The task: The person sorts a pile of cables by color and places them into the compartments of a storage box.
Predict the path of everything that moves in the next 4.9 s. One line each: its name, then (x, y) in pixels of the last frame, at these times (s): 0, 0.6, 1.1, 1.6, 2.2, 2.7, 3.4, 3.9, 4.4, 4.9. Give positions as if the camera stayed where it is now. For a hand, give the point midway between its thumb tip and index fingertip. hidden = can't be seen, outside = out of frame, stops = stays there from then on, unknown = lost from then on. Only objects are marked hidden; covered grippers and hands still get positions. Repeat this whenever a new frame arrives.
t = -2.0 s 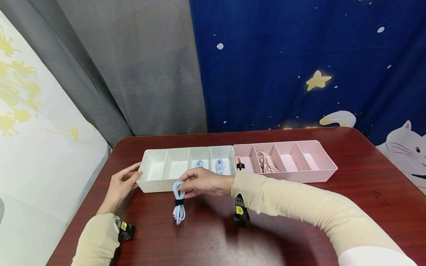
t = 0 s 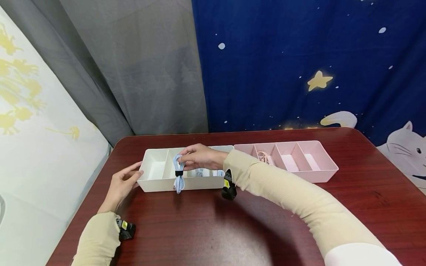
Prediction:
light blue coiled cable with black strap: (179, 174) (177, 167) (175, 163) (176, 157) (177, 156) (176, 159) (177, 163) (177, 164) (175, 167) (173, 169)
right hand: (174, 161) (172, 155) (170, 150) (170, 144) (171, 143) (170, 147) (171, 153) (171, 154) (169, 157) (167, 160)

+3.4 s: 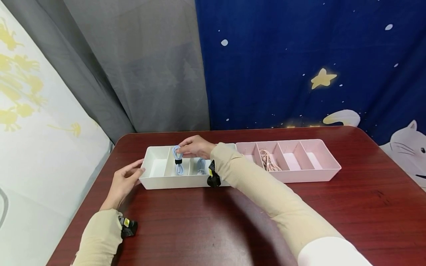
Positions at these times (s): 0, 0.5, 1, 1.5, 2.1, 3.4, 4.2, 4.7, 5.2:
right hand: (172, 150) (173, 151) (171, 155) stops

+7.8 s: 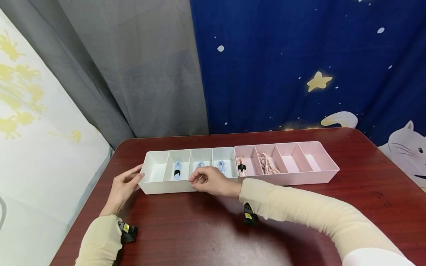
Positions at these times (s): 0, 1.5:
right hand: (188, 185) (229, 180)

